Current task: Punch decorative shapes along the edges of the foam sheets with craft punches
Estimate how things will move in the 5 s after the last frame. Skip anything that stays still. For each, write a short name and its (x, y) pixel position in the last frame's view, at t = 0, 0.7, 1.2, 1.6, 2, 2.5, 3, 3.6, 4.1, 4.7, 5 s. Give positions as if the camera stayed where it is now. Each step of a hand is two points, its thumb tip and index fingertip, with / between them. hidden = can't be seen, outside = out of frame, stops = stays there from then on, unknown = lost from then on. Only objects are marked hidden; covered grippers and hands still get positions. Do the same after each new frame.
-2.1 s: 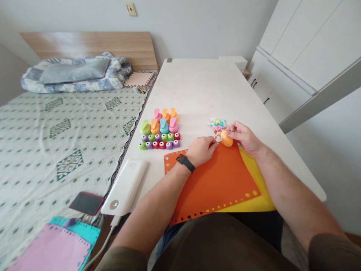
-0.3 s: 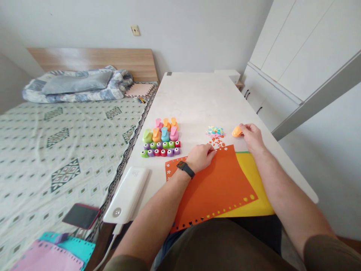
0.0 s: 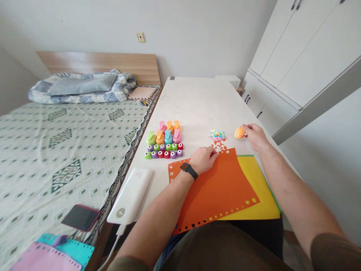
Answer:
orange craft punch: (240, 133) (249, 126) (255, 121) stops
pink craft punch: (162, 126) (162, 126) (162, 126) (162, 126) (162, 126) (162, 126) (162, 126) (155, 118) (215, 120) (233, 139) (235, 142)
right hand: (242, 125)/(245, 129) (248, 119)/(252, 121) (257, 121)/(260, 123) (257, 123)/(261, 124) (252, 113)/(260, 112) (182, 120)/(187, 117) (158, 123)/(165, 122) (154, 114)/(155, 116) (223, 111)/(221, 117) (239, 137)/(235, 132) (239, 139)/(235, 134)

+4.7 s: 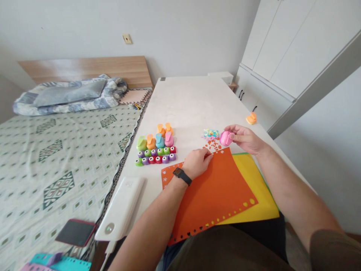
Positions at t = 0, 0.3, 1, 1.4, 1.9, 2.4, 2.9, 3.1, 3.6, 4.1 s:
pink craft punch: (226, 139) (228, 141) (229, 140) (229, 141) (228, 144) (228, 148) stops
right hand: (231, 136)/(227, 130) (231, 138)/(227, 133) (235, 137)/(231, 132) (234, 137)/(230, 132) (231, 142)/(227, 136) (228, 145)/(223, 142) (227, 145)/(224, 142) (227, 145)/(225, 142) (227, 145)/(230, 142) (227, 145)/(235, 142)

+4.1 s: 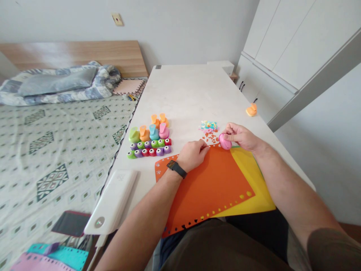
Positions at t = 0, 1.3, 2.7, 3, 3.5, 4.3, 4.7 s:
pink craft punch: (225, 142) (230, 129) (232, 132) (227, 135) (224, 135) (212, 135) (210, 134)
left hand: (208, 148)/(207, 151) (209, 148)/(207, 152) (214, 158)/(212, 158) stops
right hand: (224, 137)/(233, 134) (233, 121)/(238, 123) (231, 120)/(233, 128) (226, 124)/(228, 129) (224, 124)/(225, 129) (212, 123)/(214, 130) (210, 122)/(211, 129)

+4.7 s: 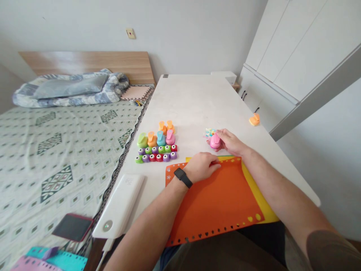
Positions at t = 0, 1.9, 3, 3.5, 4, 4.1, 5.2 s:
orange craft punch: (254, 120) (254, 120) (254, 120) (251, 121) (241, 120) (238, 119) (235, 121)
pink craft punch: (215, 142) hidden (246, 121) (245, 121) (234, 120) (232, 121) (229, 119)

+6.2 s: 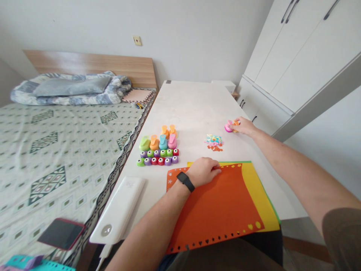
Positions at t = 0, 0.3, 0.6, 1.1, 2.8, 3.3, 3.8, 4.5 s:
orange craft punch: (165, 130) (165, 130) (165, 130) (165, 130) (159, 124) (218, 125) (240, 136) (233, 133)
orange foam sheet with punched edges: (212, 205) (212, 206) (212, 206) (213, 205) (215, 207) (212, 203) (217, 190) (224, 189)
left hand: (220, 171)/(218, 171) (220, 171)/(218, 171) (220, 171)/(218, 172) (220, 171)/(218, 171) (220, 173)/(220, 171) (218, 165)/(214, 170) (207, 150)/(204, 157) (214, 153)/(212, 158)
right hand: (229, 127)/(235, 122) (231, 123)/(237, 123) (234, 124)/(237, 125) (235, 117)/(241, 115) (159, 121)/(163, 121) (226, 120)/(227, 122) (251, 133)/(245, 132) (239, 131)/(235, 127)

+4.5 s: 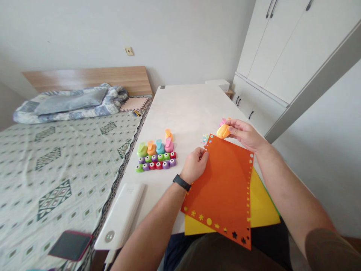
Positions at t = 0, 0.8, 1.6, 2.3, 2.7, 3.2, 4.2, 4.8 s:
orange craft punch: (223, 131) (224, 135) (218, 145) (216, 149) (216, 149) (216, 149) (217, 150) (220, 143)
orange foam sheet with punched edges: (221, 186) (222, 188) (226, 197) stops
right hand: (229, 128)/(226, 125) (230, 131)/(227, 129) (222, 142)/(217, 137) (220, 145)/(215, 140) (217, 149)/(212, 142) (217, 149)/(213, 145) (216, 148)/(216, 145) (222, 140)/(220, 138)

